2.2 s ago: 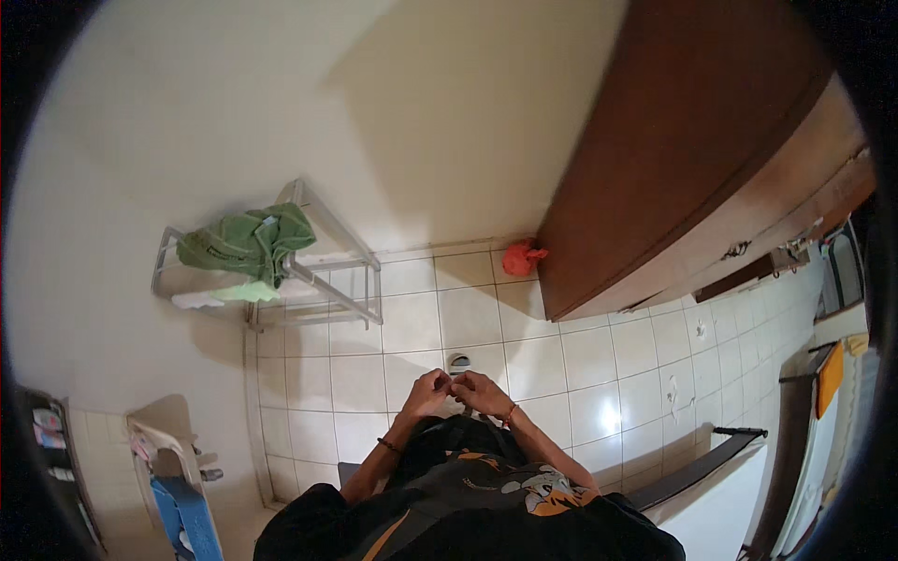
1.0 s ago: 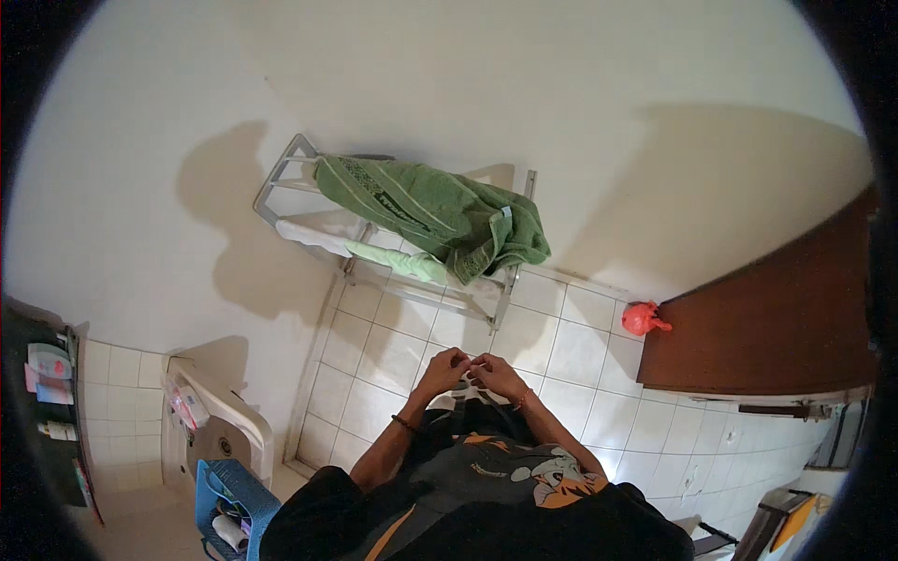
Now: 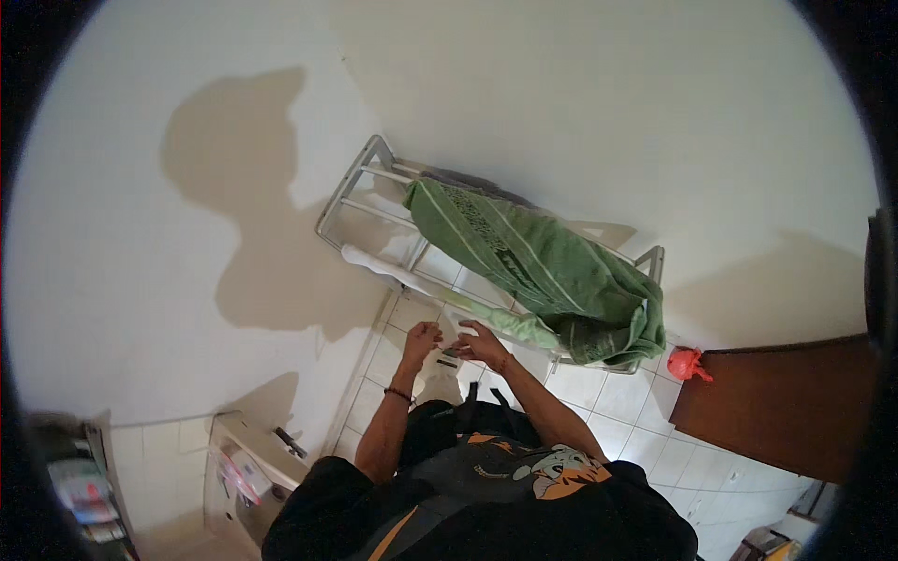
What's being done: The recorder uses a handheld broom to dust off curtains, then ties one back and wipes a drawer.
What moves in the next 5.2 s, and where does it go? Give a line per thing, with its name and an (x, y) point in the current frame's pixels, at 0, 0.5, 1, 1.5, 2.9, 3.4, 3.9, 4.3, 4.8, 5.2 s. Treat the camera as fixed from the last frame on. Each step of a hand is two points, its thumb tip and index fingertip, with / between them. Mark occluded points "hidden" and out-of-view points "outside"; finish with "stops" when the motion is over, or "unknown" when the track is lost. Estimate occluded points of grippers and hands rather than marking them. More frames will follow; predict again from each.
small white towel: (390, 272) (399, 280) (437, 306) (587, 428) (724, 502) (731, 532) (733, 546) (744, 544) (777, 531) (790, 528)
left hand: (436, 323)/(439, 325) (403, 297)/(410, 303) (405, 285)/(430, 287) (559, 398)/(574, 389) (719, 481)/(715, 482) (728, 516)/(727, 515) (748, 499)/(734, 523) (746, 520)/(742, 522) (787, 503)/(784, 505) (798, 501)/(797, 500)
right hand: (457, 337)/(458, 327) (422, 302)/(423, 308) (454, 334)/(444, 328) (585, 455)/(573, 458) (709, 523)/(704, 521) (720, 543)/(717, 541) outside outside/(731, 560) (752, 556)/(752, 554) (769, 550)/(767, 552)

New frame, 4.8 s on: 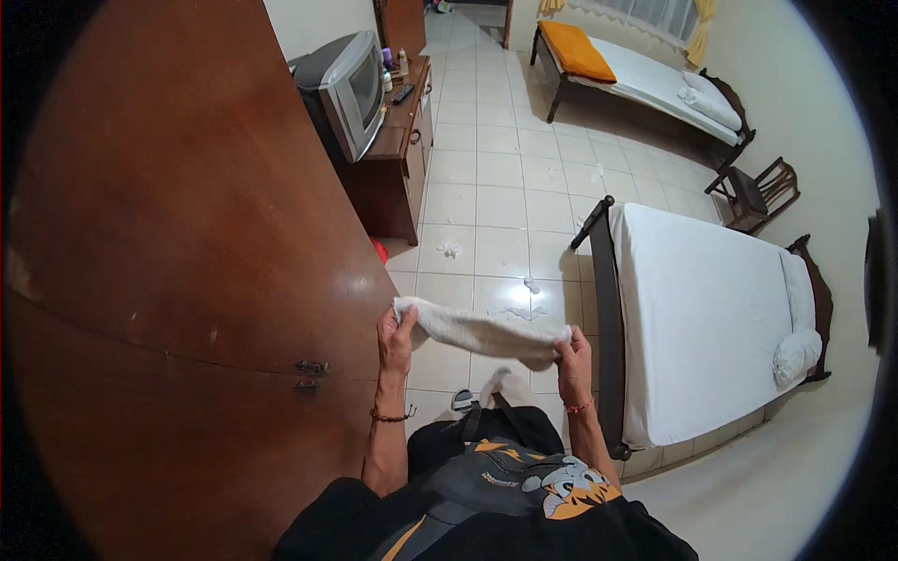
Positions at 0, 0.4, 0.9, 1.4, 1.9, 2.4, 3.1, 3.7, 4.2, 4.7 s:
small white towel: (484, 334) (482, 254) (490, 152) (499, 117) (480, 91) (481, 88) (476, 63) (454, 56) (427, 58) (414, 81)
left hand: (415, 307)/(422, 310) (415, 233)/(416, 232) (434, 155)/(429, 145) (445, 122)/(445, 115) (442, 84)/(441, 89) (465, 81)/(465, 84) (487, 64)/(484, 63) (454, 53)/(451, 54) (436, 82)/(424, 83) (438, 95)/(419, 98)
right hand: (556, 339)/(553, 327) (553, 244)/(560, 234) (551, 155)/(550, 143) (558, 120)/(556, 115) (528, 96)/(530, 96) (494, 84)/(494, 87) (485, 62)/(480, 65) (461, 59)/(460, 61) (434, 58)/(430, 60) (428, 83)/(417, 84)

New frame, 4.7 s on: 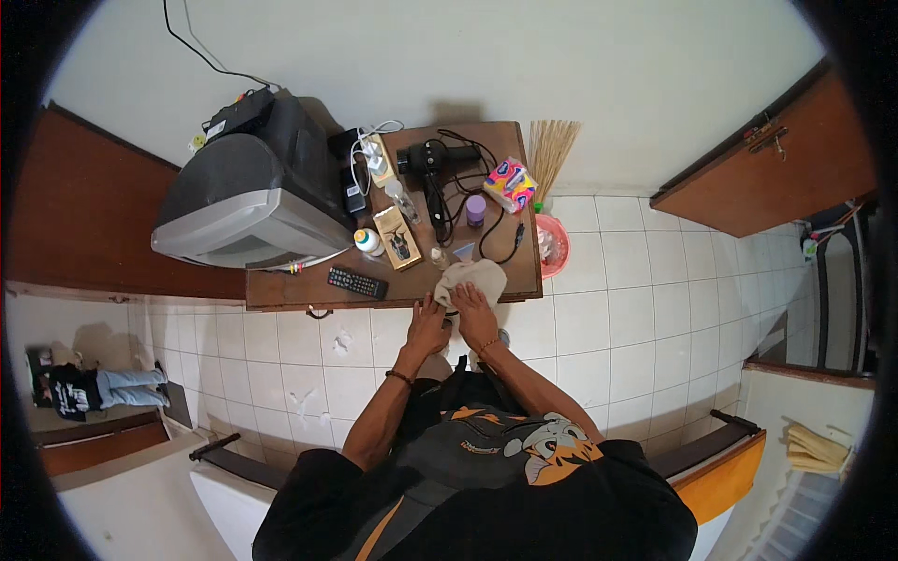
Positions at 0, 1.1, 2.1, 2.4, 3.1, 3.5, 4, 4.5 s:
small white towel: (471, 282) (468, 287) (370, 270) (397, 292) (474, 292) (463, 287) (539, 311) (518, 312)
black remote control: (356, 283) (358, 285) (307, 286) stops
left hand: (448, 331)/(442, 298) (378, 301)/(373, 273) (341, 308)/(340, 294) (350, 324)/(355, 309) (370, 329)/(373, 299) (374, 327)/(373, 299) (397, 328)/(383, 315) (389, 314)/(383, 303)
right hand: (468, 311)/(459, 290) (460, 312)/(457, 295) (359, 300)/(352, 273) (393, 327)/(383, 306) (458, 311)/(457, 298) (452, 316)/(453, 303) (538, 309)/(548, 299) (529, 307)/(530, 296)

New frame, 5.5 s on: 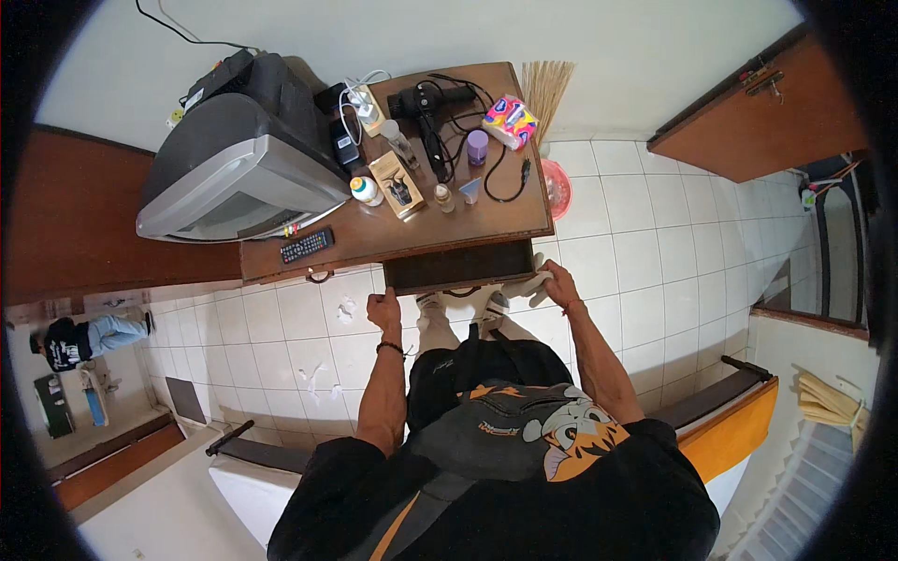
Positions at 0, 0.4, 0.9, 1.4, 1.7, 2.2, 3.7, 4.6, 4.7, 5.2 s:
small white towel: (529, 285) (531, 315) (554, 292) (528, 301) (509, 315) (491, 309) (509, 299) (506, 303) (498, 281) (460, 279)
wooden drawer: (460, 268) (462, 284) (460, 288) stops
left hand: (389, 288)/(385, 300) (391, 321)/(388, 331) (395, 332)/(389, 339) (398, 313)/(394, 315) (400, 307)/(399, 306) (398, 320)/(400, 313) (401, 310)/(396, 310) stops
right hand: (548, 280)/(541, 271) (549, 312)/(545, 305) (560, 297)/(556, 282) (518, 317)/(518, 293) (477, 322)/(480, 304) (474, 321)/(479, 317) (508, 312)/(511, 309) (508, 298)/(511, 296) (504, 283)/(508, 280) (468, 294)/(467, 288)

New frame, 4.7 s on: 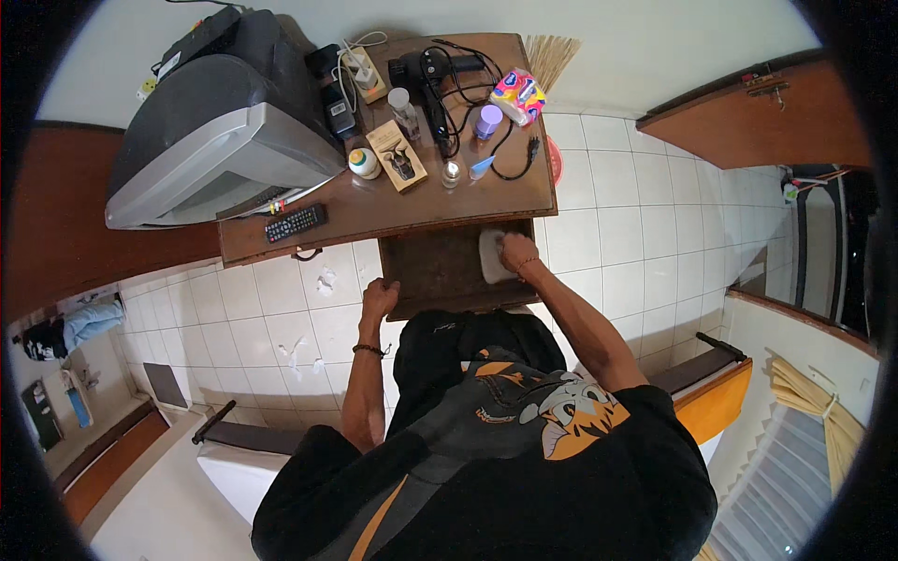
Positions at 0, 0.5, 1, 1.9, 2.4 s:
small white towel: (495, 255) (455, 251) (482, 254) (509, 155) (520, 151)
left hand: (397, 283)/(388, 284) (397, 288)/(389, 283) (398, 270)/(388, 264) (447, 202)/(432, 177) (459, 178)/(446, 162)
right hand: (502, 258)/(505, 254) (463, 267)/(461, 260) (504, 248)/(490, 246) (516, 187)/(509, 155) (532, 169)/(536, 150)

